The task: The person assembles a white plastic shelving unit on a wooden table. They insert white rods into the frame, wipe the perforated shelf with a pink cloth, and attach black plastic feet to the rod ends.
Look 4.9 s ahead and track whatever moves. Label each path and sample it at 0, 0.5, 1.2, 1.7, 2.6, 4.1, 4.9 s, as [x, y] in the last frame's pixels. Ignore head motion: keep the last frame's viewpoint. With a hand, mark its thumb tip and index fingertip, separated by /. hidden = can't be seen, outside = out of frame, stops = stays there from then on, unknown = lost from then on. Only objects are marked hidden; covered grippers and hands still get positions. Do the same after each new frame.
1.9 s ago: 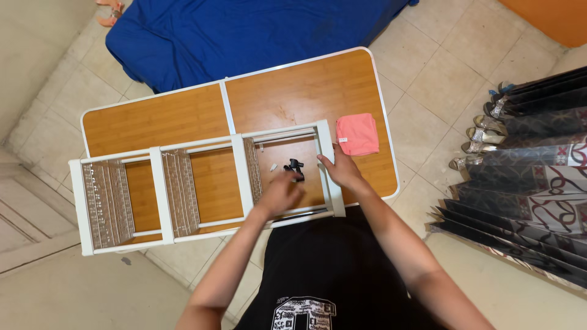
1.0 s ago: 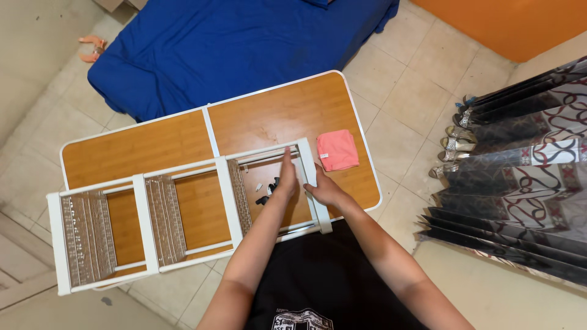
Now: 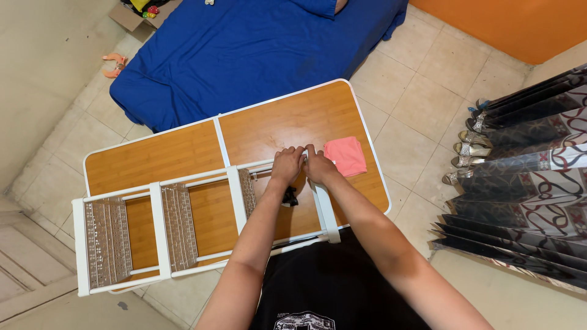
left hand: [304, 156]/[302, 152] [305, 156]/[302, 153] [306, 156]/[303, 152] [305, 158]/[303, 152] [305, 158]/[304, 152] [308, 161]/[298, 159] [242, 173]/[231, 167]
right hand: [306, 167]/[309, 147] [308, 165]/[311, 149] [308, 167]/[311, 148] [309, 166]/[311, 149] [309, 167]/[311, 149] [309, 167]/[311, 150] [307, 170]/[317, 165]

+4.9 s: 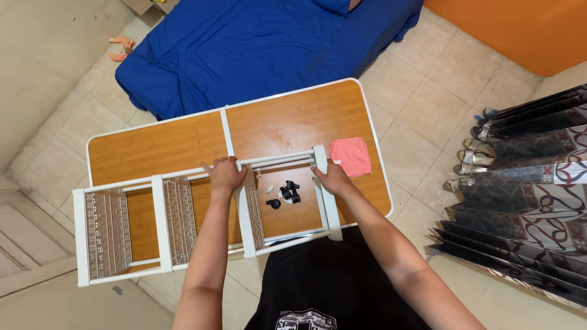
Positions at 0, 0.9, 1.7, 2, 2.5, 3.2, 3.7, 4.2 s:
white plastic shelving unit: [209, 215] [195, 206] [199, 217] [194, 221] [194, 231] [197, 240] stops
white perforated shelf tray: [327, 193] [332, 177] [344, 186] [342, 189] [340, 191] [337, 197] stops
left hand: [246, 167]/[235, 161] [245, 178]/[234, 162] [259, 216]/[240, 193] [268, 210]/[242, 199] [328, 178]/[321, 158] [321, 173]/[321, 162] stops
right hand: [312, 168]/[322, 163] [326, 173]/[331, 157] [340, 156]/[348, 138] [332, 168]/[343, 145] [335, 191]/[343, 164] [326, 167]/[322, 159] [325, 166]/[323, 161] [327, 162]/[324, 161]

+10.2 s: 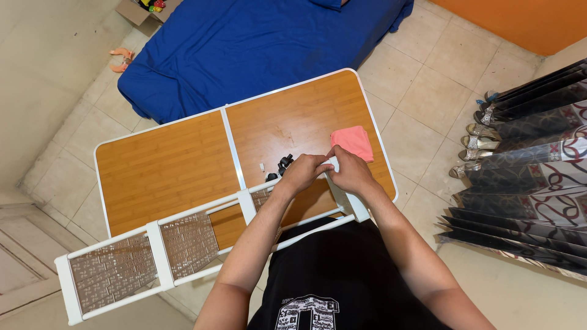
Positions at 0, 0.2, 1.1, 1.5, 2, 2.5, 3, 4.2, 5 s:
left hand: [333, 166]/[329, 164] [334, 167]/[329, 166] [331, 165]/[329, 166] [332, 167]/[329, 165] [332, 166]/[331, 164] [329, 162]/[330, 166] [330, 168]/[330, 166] [314, 174]/[307, 167] [249, 195]/[257, 193]

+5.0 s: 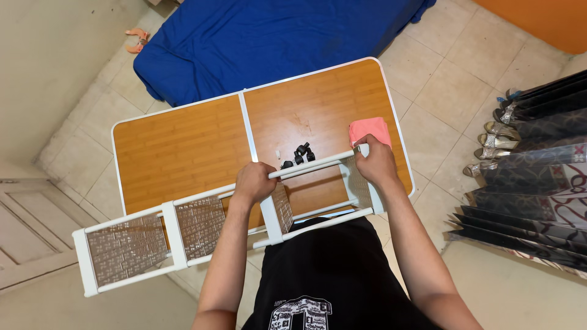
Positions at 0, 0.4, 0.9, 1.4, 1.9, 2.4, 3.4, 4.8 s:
white plastic shelving unit: [227, 218] [227, 218] [224, 219] [228, 218] [239, 232] [238, 229] [243, 203] [241, 206]
white perforated shelf tray: [364, 182] [366, 181] [368, 180] [366, 181] [363, 166] [357, 164] [365, 164] [357, 168]
left hand: [270, 180]/[278, 178] [268, 182]/[276, 182] [263, 184]/[269, 184] [329, 167]/[330, 158] [320, 143]/[313, 134] [309, 141]/[312, 138] [327, 128]/[333, 126] [339, 139]/[334, 133]
right hand: [358, 153]/[358, 145] [361, 154]/[358, 145] [363, 153]/[361, 144] [355, 165]/[355, 143] [367, 178]/[365, 160] [367, 191]/[370, 176] [373, 202]/[381, 184] [364, 210]/[370, 167]

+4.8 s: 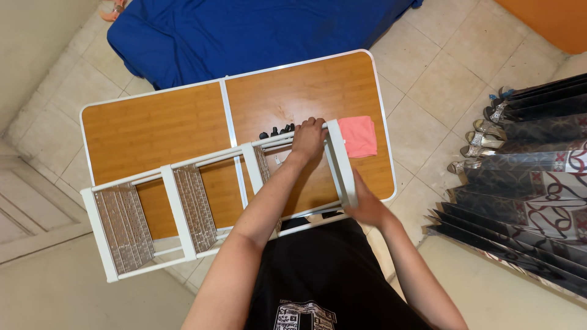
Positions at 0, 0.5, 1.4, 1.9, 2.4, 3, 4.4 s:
white perforated shelf tray: [341, 166] [343, 178] [358, 172] [375, 146] [372, 162] [367, 138] [264, 149]
pink cloth: [357, 137] [357, 137] [357, 137] [357, 137] [357, 137] [357, 137] [344, 153]
left hand: [325, 132]/[321, 126] [326, 133]/[322, 129] [313, 139]/[313, 127] [277, 139]/[277, 129] [271, 135]/[265, 132] [269, 137]/[263, 130] [220, 182]/[225, 165]
right hand: [346, 209]/[355, 165] [329, 139]/[329, 122] [371, 140]/[376, 123] [398, 141]/[406, 124] [391, 147]/[404, 135] [421, 136]/[434, 129] [337, 163]/[337, 157]

